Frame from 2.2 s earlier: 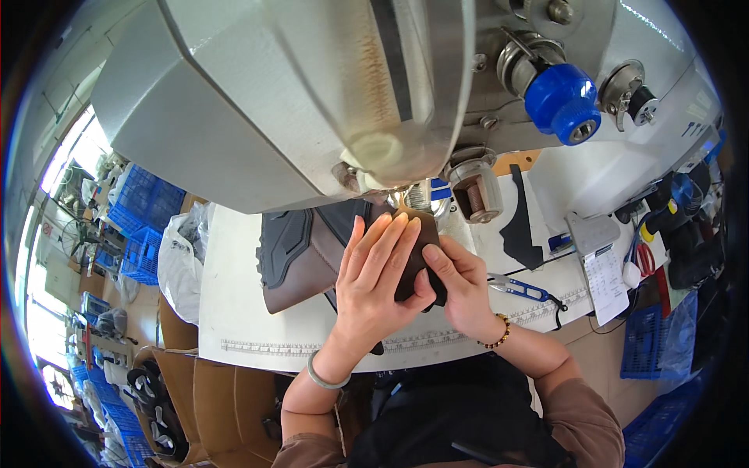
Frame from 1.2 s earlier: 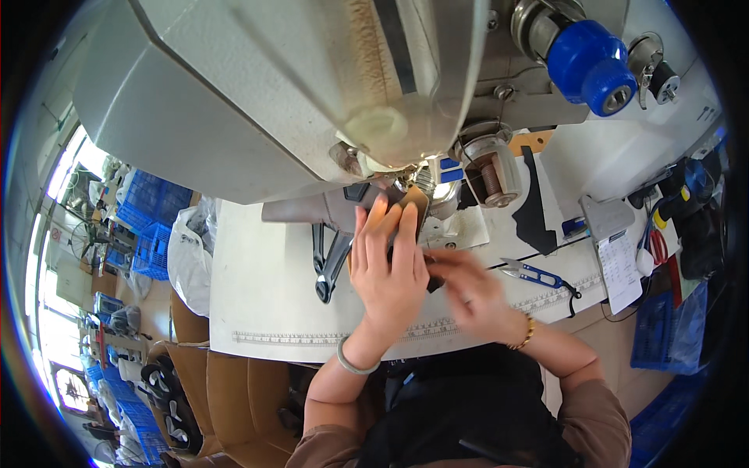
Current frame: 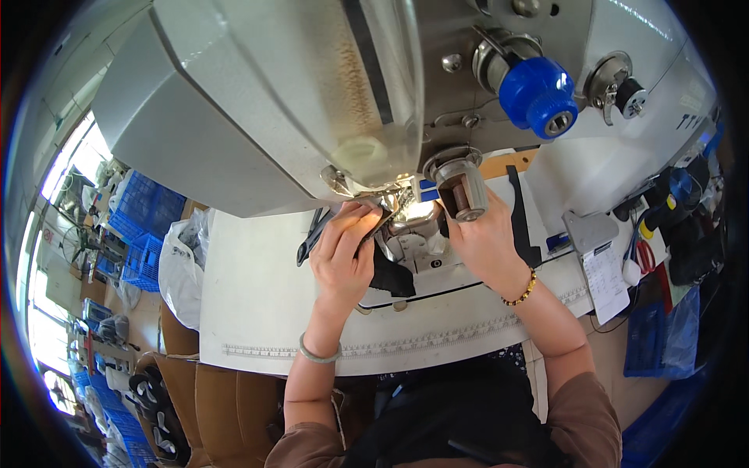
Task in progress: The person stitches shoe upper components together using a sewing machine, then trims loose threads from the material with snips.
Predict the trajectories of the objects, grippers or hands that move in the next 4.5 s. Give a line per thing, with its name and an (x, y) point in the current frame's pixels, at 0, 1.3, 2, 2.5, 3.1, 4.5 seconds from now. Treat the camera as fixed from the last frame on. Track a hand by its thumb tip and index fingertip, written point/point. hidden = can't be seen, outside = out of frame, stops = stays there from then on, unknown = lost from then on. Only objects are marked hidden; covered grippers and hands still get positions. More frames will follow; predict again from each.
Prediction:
brown and black leather boot upper: (351, 234) (342, 244) (335, 264) (325, 257) (328, 259) (345, 260)
left hand: (362, 234)/(374, 212) (361, 285)/(363, 247) (379, 250)/(386, 229) (385, 251)/(384, 225) (380, 250)/(393, 234) (368, 226)/(349, 180)
right hand: (451, 210)/(435, 186) (412, 265)/(421, 250) (394, 268)/(397, 273) (396, 266)/(401, 269) (396, 292)/(392, 271) (386, 278)/(397, 257)

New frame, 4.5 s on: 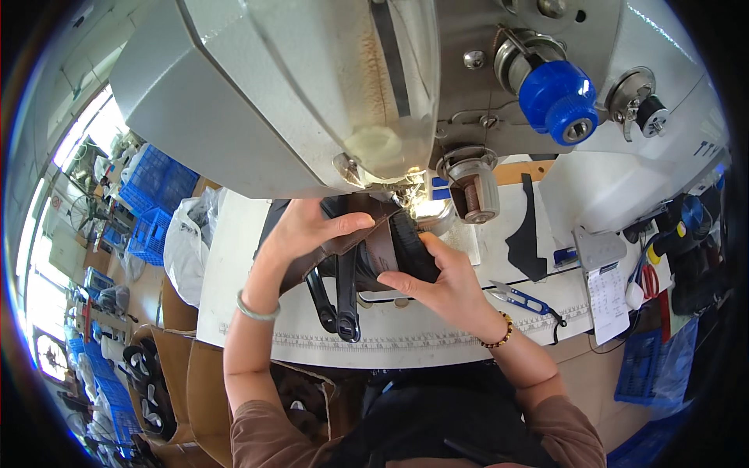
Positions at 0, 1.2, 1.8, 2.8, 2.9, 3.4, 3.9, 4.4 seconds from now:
brown and black leather boot upper: (351, 252) (350, 295) (379, 313) (390, 307) (390, 305) (388, 302) (379, 297) (343, 268)
left hand: (377, 220)/(363, 172) (411, 232)/(376, 194) (414, 249)/(368, 179) (422, 244)/(363, 191) (418, 242)/(365, 192) (405, 224)/(366, 184) (324, 373)/(325, 397) (241, 278)/(243, 303)
right hand: (390, 274)/(403, 254) (426, 237)/(429, 250) (433, 202)/(450, 223) (435, 203)/(446, 206) (437, 203)/(444, 204) (442, 194)/(450, 191) (441, 187)/(434, 199) (437, 217)/(432, 249)

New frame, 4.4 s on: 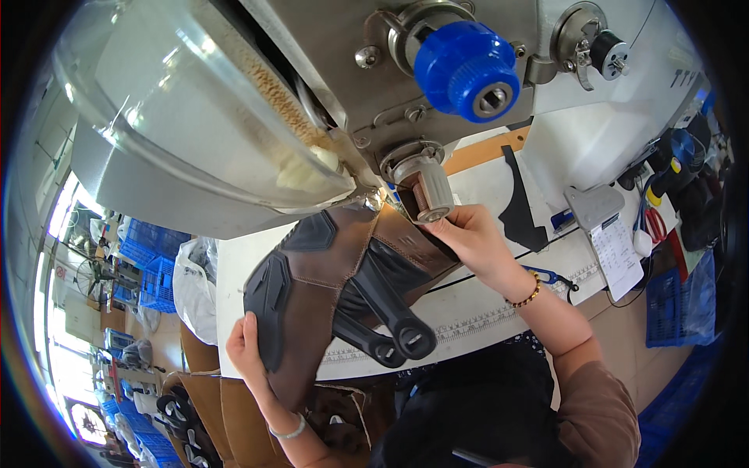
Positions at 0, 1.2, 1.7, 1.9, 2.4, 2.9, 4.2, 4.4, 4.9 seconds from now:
brown and black leather boot upper: (339, 281) (341, 258) (331, 263) (331, 263) (329, 261) (332, 257) (329, 257) (329, 257) (325, 253)
left hand: (247, 310)/(254, 334) (424, 298)/(394, 249) (377, 293)/(393, 248) (388, 299)/(395, 251) (386, 295)/(399, 249) (385, 281)/(392, 237) (375, 285)/(392, 244) (374, 285)/(392, 243) (363, 288)/(389, 237)
right hand: (418, 212)/(423, 244) (421, 272)/(411, 247) (410, 269)/(400, 267) (413, 272)/(405, 272) (417, 268)/(405, 265) (405, 259)/(401, 259) (403, 274)/(399, 272) (404, 271)/(398, 273) (397, 258)/(391, 264)

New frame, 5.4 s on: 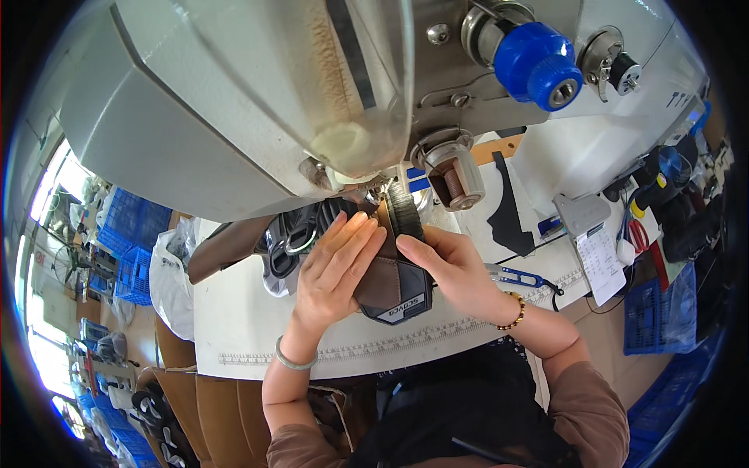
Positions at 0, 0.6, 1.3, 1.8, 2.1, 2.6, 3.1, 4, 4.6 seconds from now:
brown and black leather boot upper: (322, 240) (320, 241) (313, 237) (312, 238) (312, 235) (317, 238) (318, 233) (335, 221) (350, 214)
left hand: (363, 268)/(382, 229) (359, 261)/(382, 232) (355, 253)/(378, 228) (365, 251)/(401, 237) (371, 252)/(401, 236) (353, 259)/(386, 228) (388, 223)/(399, 220) (386, 225)/(391, 222) (374, 213)/(372, 203)
right hand: (401, 240)/(395, 255) (418, 214)/(427, 245) (418, 157)/(415, 154) (417, 160)/(412, 152) (420, 160)/(414, 148) (418, 155)/(411, 138) (407, 158)/(397, 138) (422, 139)/(418, 140) (421, 137)/(424, 153)

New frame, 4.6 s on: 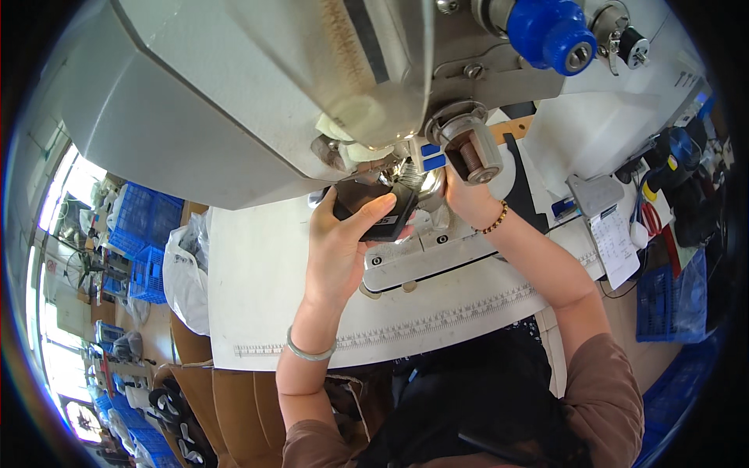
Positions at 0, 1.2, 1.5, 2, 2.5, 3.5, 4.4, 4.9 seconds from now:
brown and black leather boot upper: (363, 199) (365, 192) (364, 193) (359, 192) (355, 188) stops
blue-handled thread snips: hidden hidden hidden hidden (511, 240) (421, 221) (417, 214) (417, 213)
left hand: (387, 197)/(384, 187) (372, 201)/(383, 189) (381, 210)/(385, 191) (372, 199)/(379, 186) (366, 186)/(373, 182) (376, 189)/(382, 184) (364, 182)/(373, 178) (364, 182)/(375, 178)
right hand: (432, 118)/(435, 135) (443, 170)/(428, 160) (440, 170)/(428, 159) (490, 202)/(484, 176) (517, 260)/(520, 245) (418, 228)/(423, 198) (420, 228)/(422, 192) (420, 229)/(425, 200)

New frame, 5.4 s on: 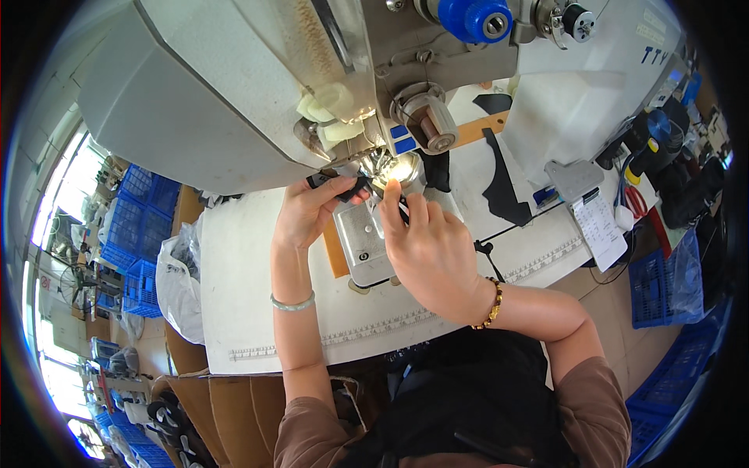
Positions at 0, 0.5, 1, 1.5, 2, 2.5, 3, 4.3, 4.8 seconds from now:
brown and black leather boot upper: (336, 180) (333, 186) (295, 238) (297, 231) (295, 222) (292, 219) (288, 208) (318, 279) (323, 287)
blue-handled thread snips: (396, 202) (400, 199) (418, 191) (450, 239) (419, 253) (417, 245) (405, 233) (421, 214) (413, 259)
left hand: (343, 177)/(351, 169) (336, 182)/(339, 180) (342, 209)/(341, 193) (346, 216)/(341, 195) (358, 203)/(357, 196) (350, 191)/(354, 181) (342, 182)/(350, 176) (351, 466)/(358, 457) (362, 214)/(360, 188)
right hand: (397, 219)/(398, 187) (402, 217)/(401, 187) (417, 205)/(413, 180) (431, 226)/(429, 198) (406, 230)/(381, 210) (407, 222)/(382, 200) (399, 219)/(374, 189) (376, 205)/(374, 226) (406, 234)/(382, 218)

